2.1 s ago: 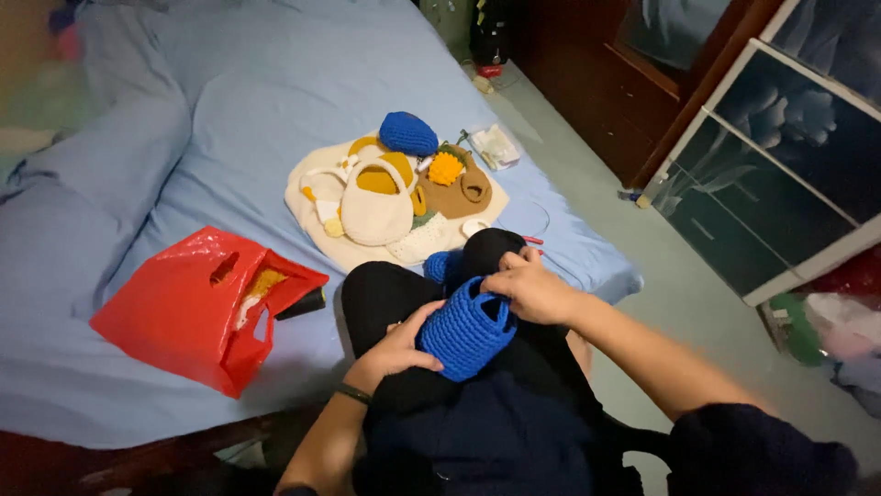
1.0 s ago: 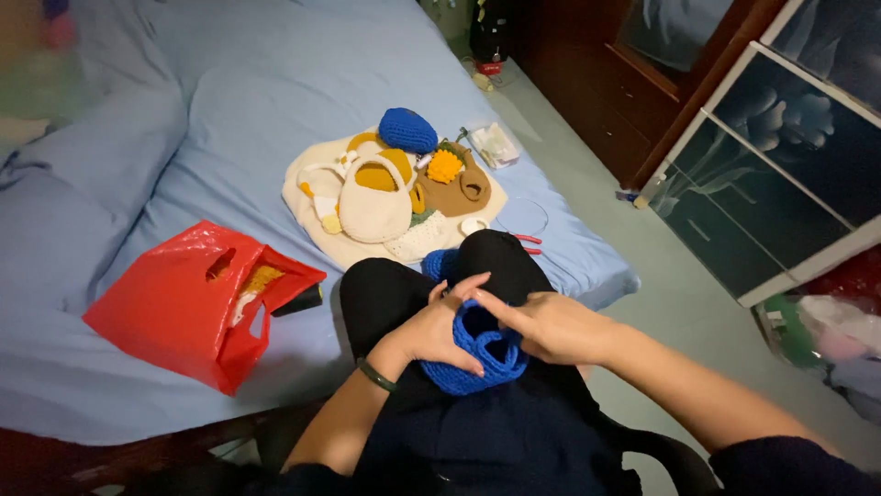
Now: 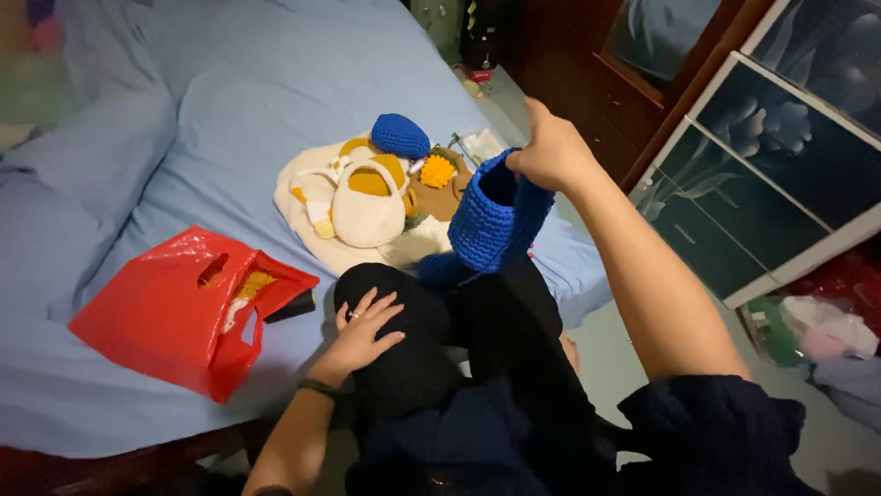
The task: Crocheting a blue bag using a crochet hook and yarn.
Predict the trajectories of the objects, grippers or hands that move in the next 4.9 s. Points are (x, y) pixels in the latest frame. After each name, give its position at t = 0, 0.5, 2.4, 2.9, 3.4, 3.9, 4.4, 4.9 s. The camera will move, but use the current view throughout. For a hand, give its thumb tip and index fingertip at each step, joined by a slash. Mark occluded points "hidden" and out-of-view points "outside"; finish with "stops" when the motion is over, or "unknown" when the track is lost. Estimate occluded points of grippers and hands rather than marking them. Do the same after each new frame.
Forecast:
blue crocheted bag with handles: (498, 214) (490, 245) (483, 207) (515, 242) (519, 371) (534, 367) (515, 364) (522, 389)
left hand: (403, 334)/(403, 309) (480, 278)/(480, 231) unknown
right hand: (512, 164)/(527, 105) (478, 195)/(491, 149) (505, 163)/(496, 79) (554, 197)/(509, 127) (546, 363)/(506, 311) (538, 347)/(586, 315) (555, 442)/(550, 390) (545, 453)/(576, 457)

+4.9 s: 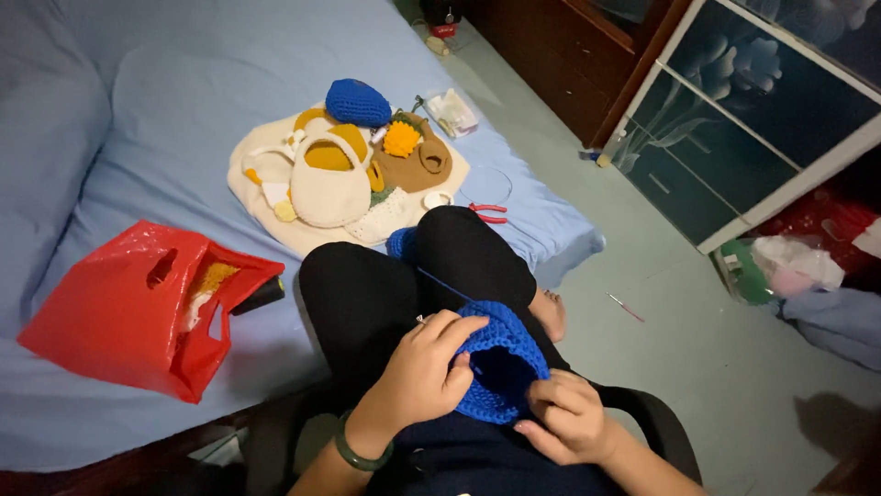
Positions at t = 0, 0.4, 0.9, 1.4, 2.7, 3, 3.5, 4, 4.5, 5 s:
blue crocheted bag with handles: (493, 364) (488, 359) (483, 345) (481, 347) (455, 262) (420, 265) (427, 283) (412, 285) (391, 280) (313, 229)
left hand: (461, 358)/(486, 320) (449, 347)/(469, 321) (440, 350)/(449, 312) (466, 342)/(458, 321) (382, 309)/(374, 303) (359, 293)/(379, 287) (363, 278)/(406, 277) (358, 269)/(409, 271) (348, 290)/(407, 278) (272, 259)/(321, 234)
right hand: (520, 423)/(551, 423) (513, 427)/(521, 402) (526, 377)/(515, 361) (496, 375)/(518, 364) (478, 220)/(468, 203) (456, 191)/(431, 182) (494, 255)/(457, 215) (486, 266)/(456, 214) (462, 266)/(446, 262) (442, 341)/(445, 331)

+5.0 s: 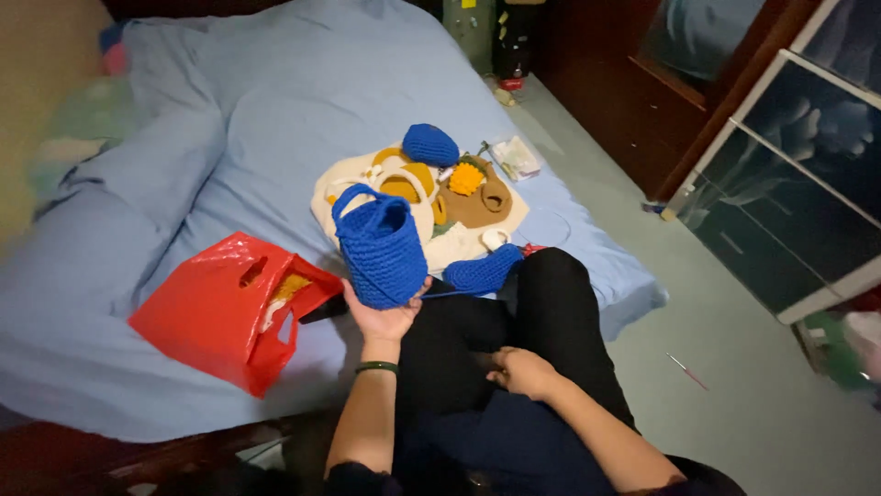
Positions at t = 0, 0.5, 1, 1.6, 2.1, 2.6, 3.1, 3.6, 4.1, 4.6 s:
blue crocheted bag with handles: (381, 252) (363, 267) (374, 266) (375, 264) (373, 263) (371, 263) (371, 262) (371, 262) (390, 265) (387, 263)
left hand: (343, 275)/(388, 257) (334, 294)/(379, 272) (340, 294)/(387, 271) (340, 293)/(385, 270) (338, 295)/(384, 270) (337, 294)/(385, 271) (337, 292)/(384, 271) (339, 293)/(383, 269) (352, 289)/(383, 268) (356, 291)/(391, 264)

